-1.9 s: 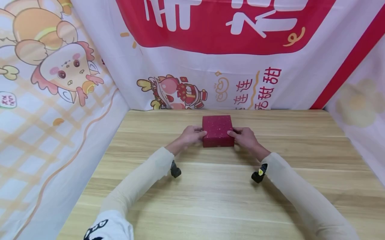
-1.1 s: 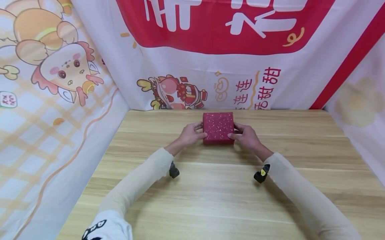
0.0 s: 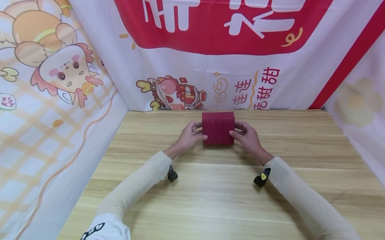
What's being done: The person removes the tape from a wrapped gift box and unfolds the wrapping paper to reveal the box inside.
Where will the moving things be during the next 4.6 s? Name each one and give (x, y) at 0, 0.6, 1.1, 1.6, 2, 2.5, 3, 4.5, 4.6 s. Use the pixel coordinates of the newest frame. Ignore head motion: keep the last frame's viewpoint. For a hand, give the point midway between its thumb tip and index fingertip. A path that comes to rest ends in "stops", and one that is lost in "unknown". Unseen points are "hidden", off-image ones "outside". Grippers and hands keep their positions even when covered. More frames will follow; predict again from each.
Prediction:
left hand: (202, 129) (201, 120) (201, 122) (202, 121) (202, 124) (201, 127) (202, 131) stops

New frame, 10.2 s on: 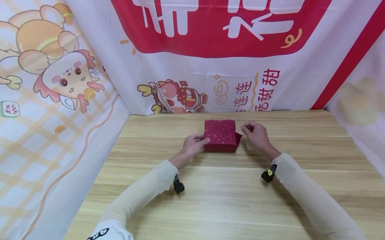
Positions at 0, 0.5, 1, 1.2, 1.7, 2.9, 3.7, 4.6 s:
gift box wrapped in red speckled paper: (220, 136) (220, 136) (219, 135) (219, 135) (218, 136) (217, 147) (223, 146) (222, 147)
right hand: (239, 127) (232, 128) (229, 132) (227, 133) (228, 133) (226, 135) (230, 133) (227, 134)

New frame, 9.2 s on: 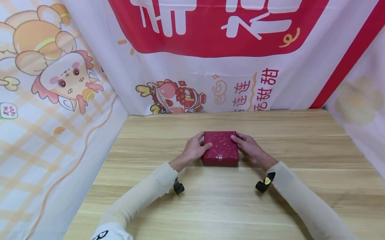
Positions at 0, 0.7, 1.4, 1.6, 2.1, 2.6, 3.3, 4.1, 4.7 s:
right hand: (231, 134) (232, 143) (234, 145) (233, 143) (232, 143) (234, 143) (237, 143) (240, 135) (231, 138)

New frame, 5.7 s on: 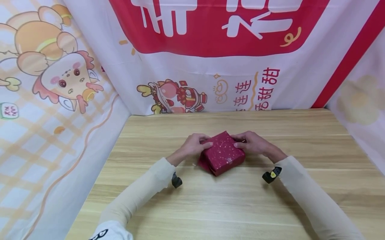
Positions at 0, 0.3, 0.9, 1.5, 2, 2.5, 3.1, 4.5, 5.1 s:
right hand: (229, 140) (229, 139) (229, 140) (232, 138) (233, 137) (233, 138) (233, 138) (235, 148) (234, 148)

